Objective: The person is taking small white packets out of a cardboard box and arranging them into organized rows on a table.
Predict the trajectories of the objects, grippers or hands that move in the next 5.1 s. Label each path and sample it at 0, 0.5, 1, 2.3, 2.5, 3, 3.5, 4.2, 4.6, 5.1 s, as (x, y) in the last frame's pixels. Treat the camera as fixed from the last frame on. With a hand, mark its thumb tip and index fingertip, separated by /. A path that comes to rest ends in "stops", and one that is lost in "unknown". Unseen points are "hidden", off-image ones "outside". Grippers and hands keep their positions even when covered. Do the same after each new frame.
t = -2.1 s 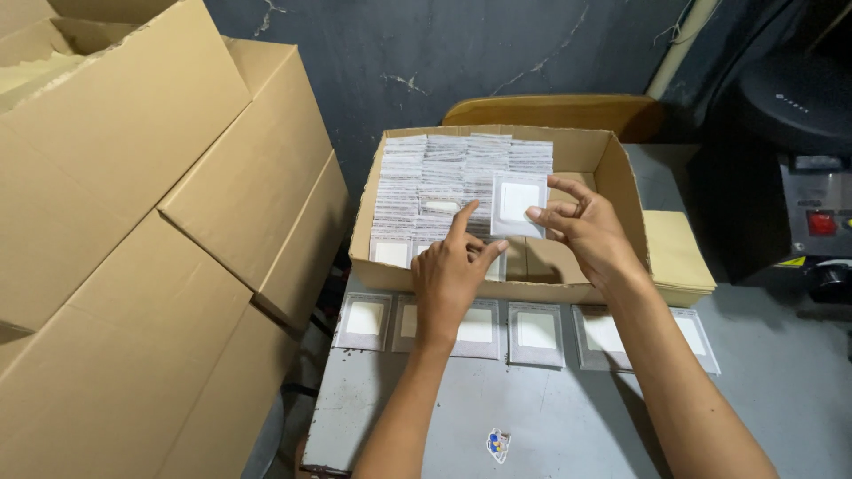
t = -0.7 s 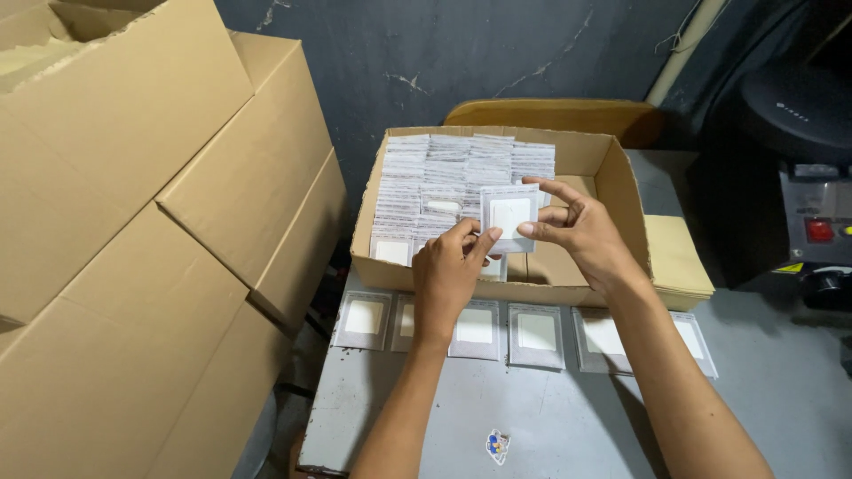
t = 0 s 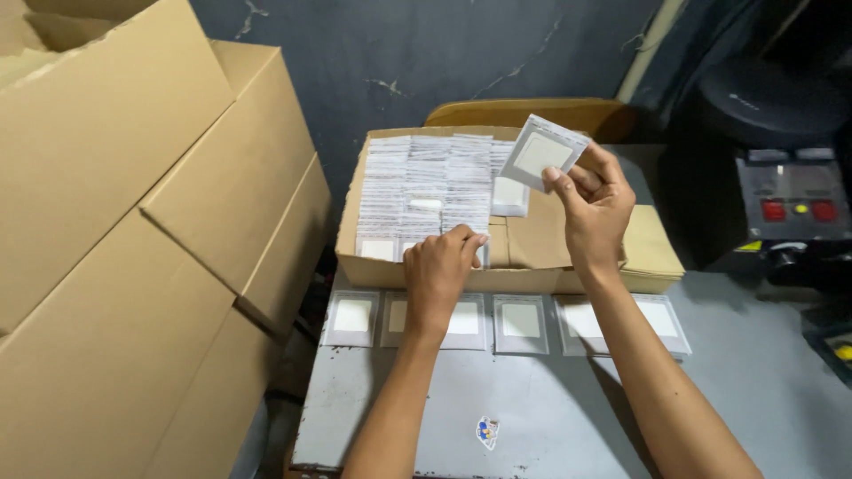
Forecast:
white packet in translucent sleeve: (543, 153) (688, 199) (673, 312) (655, 317) stops
left hand: (485, 236)/(475, 254) (508, 225)/(474, 259) (605, 315)/(580, 314) (593, 344)/(578, 332) (591, 345)/(579, 332) (595, 336)/(587, 323) (544, 246)/(528, 225) (451, 221)/(440, 210) (453, 221)/(443, 214) (451, 222)/(445, 217)
right hand: (543, 170)/(576, 135) (707, 211)/(738, 177) (698, 317)/(704, 279) (653, 340)/(650, 314) (645, 346)/(643, 316) (661, 323)/(661, 306) (717, 286)/(713, 304) (665, 261)/(673, 306) (531, 200)/(530, 192) (505, 212)/(527, 204)

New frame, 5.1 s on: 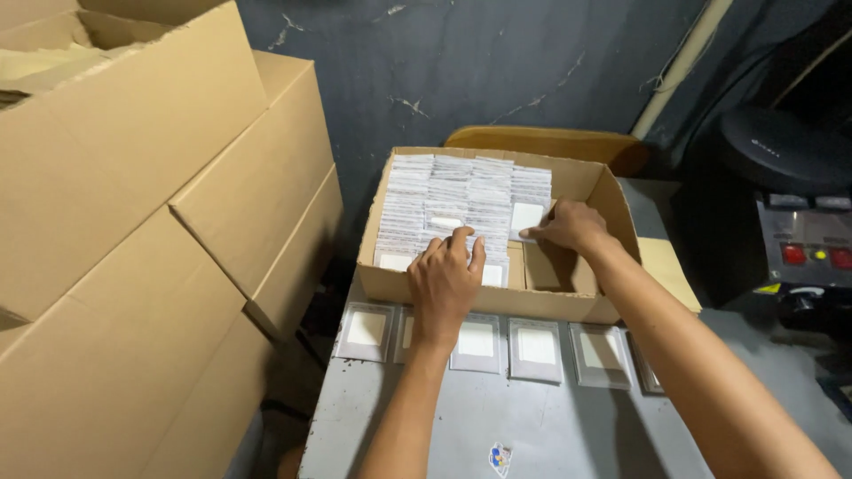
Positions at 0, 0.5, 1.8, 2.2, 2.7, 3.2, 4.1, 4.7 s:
white packet in translucent sleeve: (527, 220) (526, 219) (517, 216) (502, 243) (501, 256) (499, 256) (514, 238) (508, 234)
left hand: (479, 241)/(471, 236) (479, 241)/(471, 239) (494, 232)/(470, 221) (492, 234)/(483, 233) (502, 239)/(497, 244) (504, 238)/(496, 243) (515, 260)/(499, 233) (506, 237)/(493, 242)
right hand: (525, 235)/(546, 229) (531, 232)/(546, 226) (518, 232)/(526, 219) (506, 263)/(509, 248) (507, 251)/(506, 243) (508, 243)/(502, 238) (540, 206)/(531, 189) (509, 264)/(506, 211)

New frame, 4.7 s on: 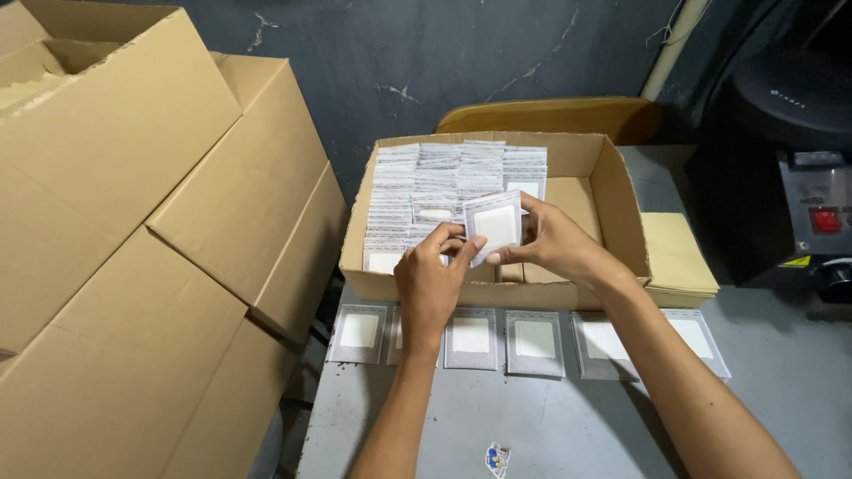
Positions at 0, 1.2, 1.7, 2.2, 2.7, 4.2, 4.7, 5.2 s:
white packet in translucent sleeve: (494, 226) (488, 238) (502, 236) (497, 257) (496, 265) (515, 225) (510, 225) (489, 219)
left hand: (480, 234)/(471, 238) (469, 222)/(465, 234) (457, 218)/(461, 217) (481, 238)/(466, 211) (474, 228)/(468, 265) (468, 222)/(460, 221) (483, 229)/(477, 236) (473, 221)/(468, 233)
right hand: (488, 262)/(483, 204) (498, 212)/(491, 239) (502, 248)/(500, 227) (512, 208)/(502, 192) (494, 241)/(490, 208) (514, 229)/(512, 191) (503, 236)/(506, 214) (495, 257)/(489, 214)

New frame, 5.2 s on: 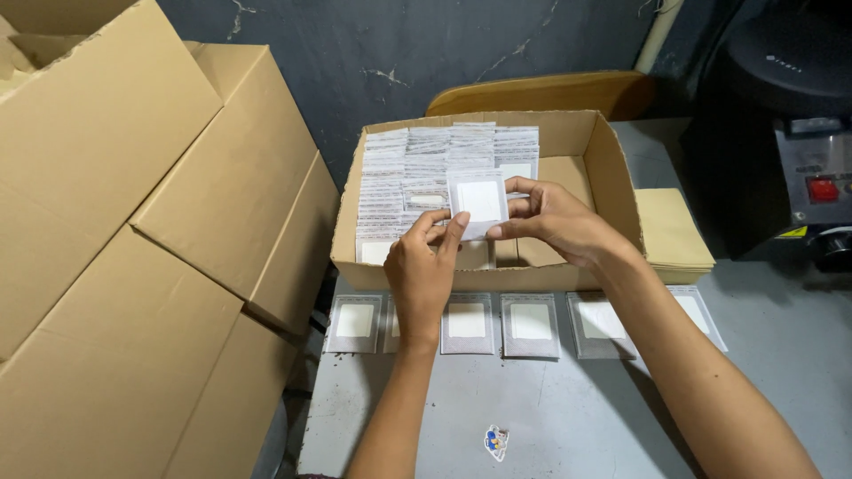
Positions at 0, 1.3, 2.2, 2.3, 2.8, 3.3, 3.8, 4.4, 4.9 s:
white packet in translucent sleeve: (478, 204) (469, 214) (479, 210) (481, 207) (477, 207) (453, 197) (478, 207) (502, 176) (500, 177)
left hand: (461, 207)/(458, 220) (459, 218)/(451, 215) (477, 229)/(456, 218) (480, 236)/(462, 225) (472, 236)/(458, 220) (432, 212)/(442, 225) (455, 215)/(461, 228) (477, 246)/(470, 251) (452, 237)/(456, 230)
right hand: (485, 243)/(478, 199) (490, 218)/(481, 199) (489, 217)/(488, 204) (491, 211)/(490, 200) (487, 200)/(484, 194) (487, 215)/(483, 210) (482, 220)/(484, 210) (500, 180)/(505, 172) (502, 183)/(508, 175)

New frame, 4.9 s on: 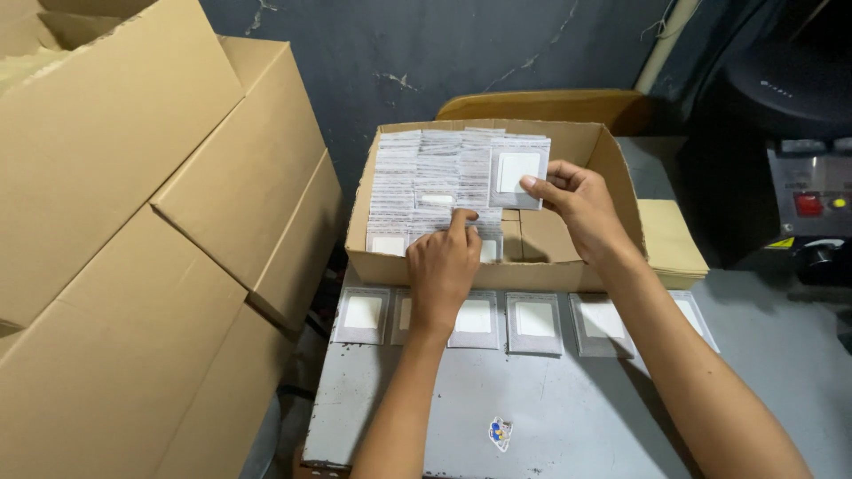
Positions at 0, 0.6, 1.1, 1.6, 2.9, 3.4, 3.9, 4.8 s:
white packet in translucent sleeve: (518, 176) (617, 180) (694, 275) (698, 305) (689, 312) (686, 312) stops
left hand: (469, 231)/(473, 225) (477, 231)/(476, 230) (473, 224)/(483, 214) (602, 287)/(609, 285) (610, 335)/(608, 325) stops
right hand: (520, 181)/(524, 175) (623, 194)/(631, 168) (714, 278)/(703, 269) (719, 309)/(709, 288) (713, 317)/(706, 296) (710, 312)/(705, 301) (680, 351)/(661, 322) (686, 343)/(660, 313)

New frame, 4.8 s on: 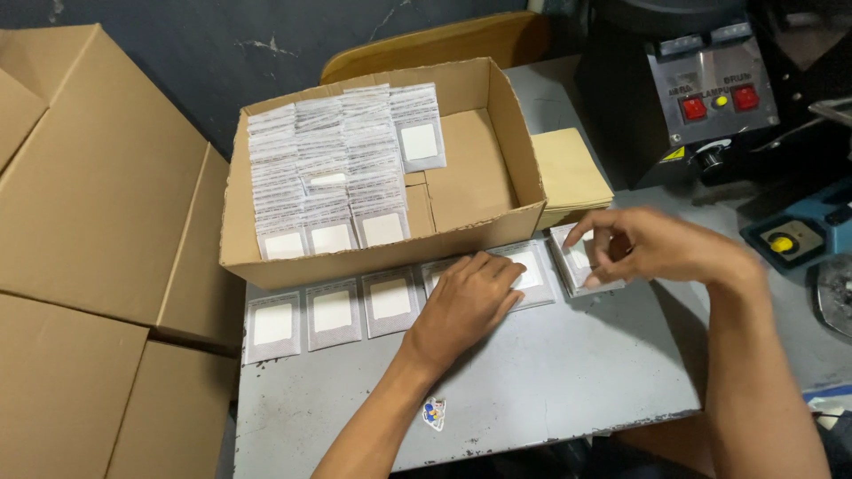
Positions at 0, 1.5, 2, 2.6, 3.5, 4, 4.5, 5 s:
white packet in translucent sleeve: (584, 254) (557, 284) stops
white packet in translucent sleeve: (421, 144) (421, 144) (421, 144) (420, 145) (429, 135) (402, 157) (382, 195) (395, 193)
left hand: (519, 293)/(513, 282) (300, 214)/(294, 199) (316, 215)/(311, 202) (315, 211)/(324, 214) (306, 215)/(319, 216) (310, 204)/(303, 187) (353, 203)/(343, 199) (367, 210)/(357, 209)
right hand: (595, 282)/(568, 255) (593, 188)/(583, 183) (453, 179)/(445, 149) (424, 163)/(443, 146) (446, 132)/(448, 127) (409, 169)/(411, 154) (362, 199)/(360, 182) (380, 180)/(381, 153)

